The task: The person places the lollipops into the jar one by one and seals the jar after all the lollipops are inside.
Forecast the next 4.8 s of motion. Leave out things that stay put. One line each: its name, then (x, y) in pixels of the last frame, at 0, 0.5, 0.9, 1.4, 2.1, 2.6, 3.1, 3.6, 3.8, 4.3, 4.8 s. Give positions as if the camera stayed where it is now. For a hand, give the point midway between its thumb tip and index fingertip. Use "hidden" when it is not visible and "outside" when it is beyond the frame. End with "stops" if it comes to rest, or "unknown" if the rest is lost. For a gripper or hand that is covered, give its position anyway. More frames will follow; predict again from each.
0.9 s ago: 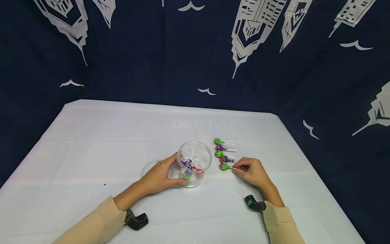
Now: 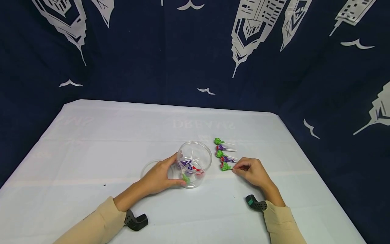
green lollipop: (227, 167) (228, 166) (228, 162) (228, 158) (227, 153) (218, 150) (208, 154) (202, 158) (202, 160) (196, 177) (196, 177)
right hand: (237, 170) (237, 169) (239, 167) (239, 163) (237, 158) (229, 154) (220, 156) (215, 159) (216, 158) (224, 158) (235, 160)

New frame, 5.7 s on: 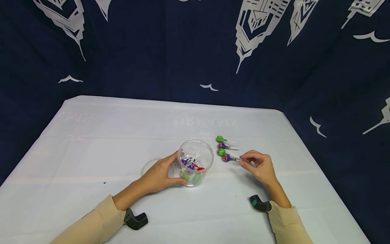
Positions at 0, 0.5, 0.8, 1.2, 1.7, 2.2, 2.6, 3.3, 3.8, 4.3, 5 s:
purple lollipop: (228, 158) (228, 158) (228, 158) (228, 158) (228, 159) (228, 159) (227, 160) (226, 159) (224, 156) (223, 154) (225, 148)
right hand: (245, 161) (243, 162) (242, 163) (241, 162) (241, 163) (240, 163) (240, 163) (238, 163) (238, 162) (237, 160) (239, 152)

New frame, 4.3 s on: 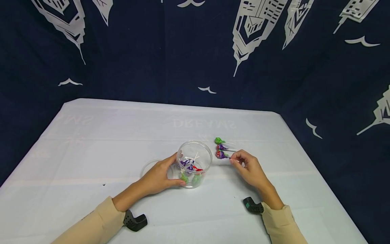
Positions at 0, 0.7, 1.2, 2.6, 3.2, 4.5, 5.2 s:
purple lollipop: (222, 155) (223, 149) (218, 146) (190, 164) stops
right hand: (235, 161) (237, 153) (232, 150) (220, 153) (228, 156) (237, 154) (235, 157)

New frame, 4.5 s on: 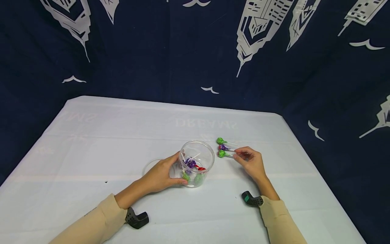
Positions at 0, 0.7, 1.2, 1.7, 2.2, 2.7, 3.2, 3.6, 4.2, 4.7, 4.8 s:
green lollipop: (223, 154) (223, 154) (224, 154) (224, 156) (225, 153) (225, 149) (223, 147) (222, 144) (216, 143) (210, 147) (208, 148)
right hand: (239, 154) (237, 157) (236, 158) (236, 159) (238, 157) (239, 154) (236, 151) (234, 147) (230, 146) (224, 148) (223, 148)

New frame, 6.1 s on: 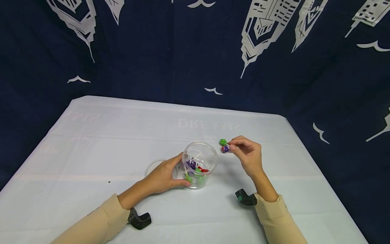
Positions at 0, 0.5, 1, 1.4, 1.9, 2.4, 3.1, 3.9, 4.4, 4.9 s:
right hand: (233, 145) (237, 144) (238, 145) (240, 147) (241, 148) (241, 150) (239, 152) stops

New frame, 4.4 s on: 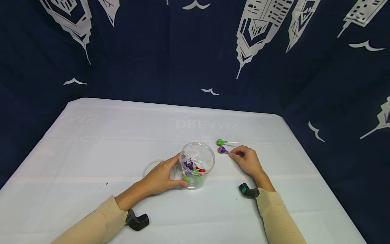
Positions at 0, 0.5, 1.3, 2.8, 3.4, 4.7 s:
purple lollipop: (224, 150) (223, 148) (221, 142) (198, 164) stops
right hand: (235, 154) (235, 152) (234, 147) (224, 152) (227, 150) (236, 143)

